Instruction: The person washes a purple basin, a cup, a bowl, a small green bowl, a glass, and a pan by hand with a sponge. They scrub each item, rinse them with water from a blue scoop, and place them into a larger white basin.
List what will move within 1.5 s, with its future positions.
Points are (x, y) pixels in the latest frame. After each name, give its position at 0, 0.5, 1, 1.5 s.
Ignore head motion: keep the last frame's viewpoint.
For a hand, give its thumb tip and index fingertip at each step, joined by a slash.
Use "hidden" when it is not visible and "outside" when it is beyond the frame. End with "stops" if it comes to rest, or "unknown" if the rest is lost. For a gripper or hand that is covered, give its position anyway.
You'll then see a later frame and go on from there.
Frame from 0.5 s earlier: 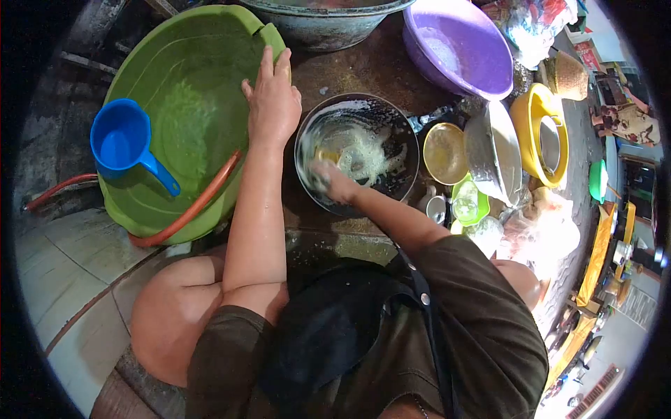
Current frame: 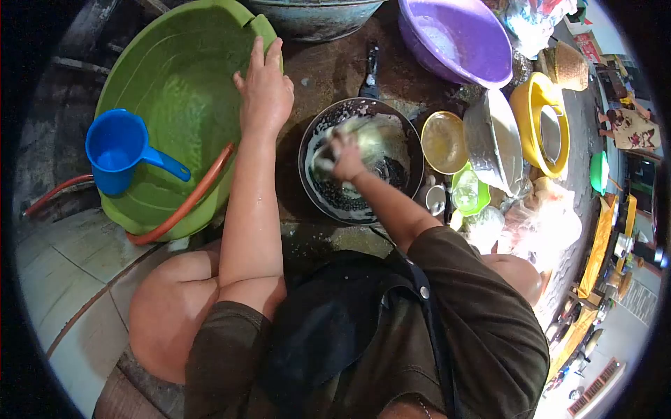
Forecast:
yellow soapy sponge: (328, 157) (346, 168) (371, 164) (315, 142)
right hand: (324, 163)/(331, 141) (346, 182)/(346, 159) (375, 177)/(371, 157) (324, 165)/(327, 140)

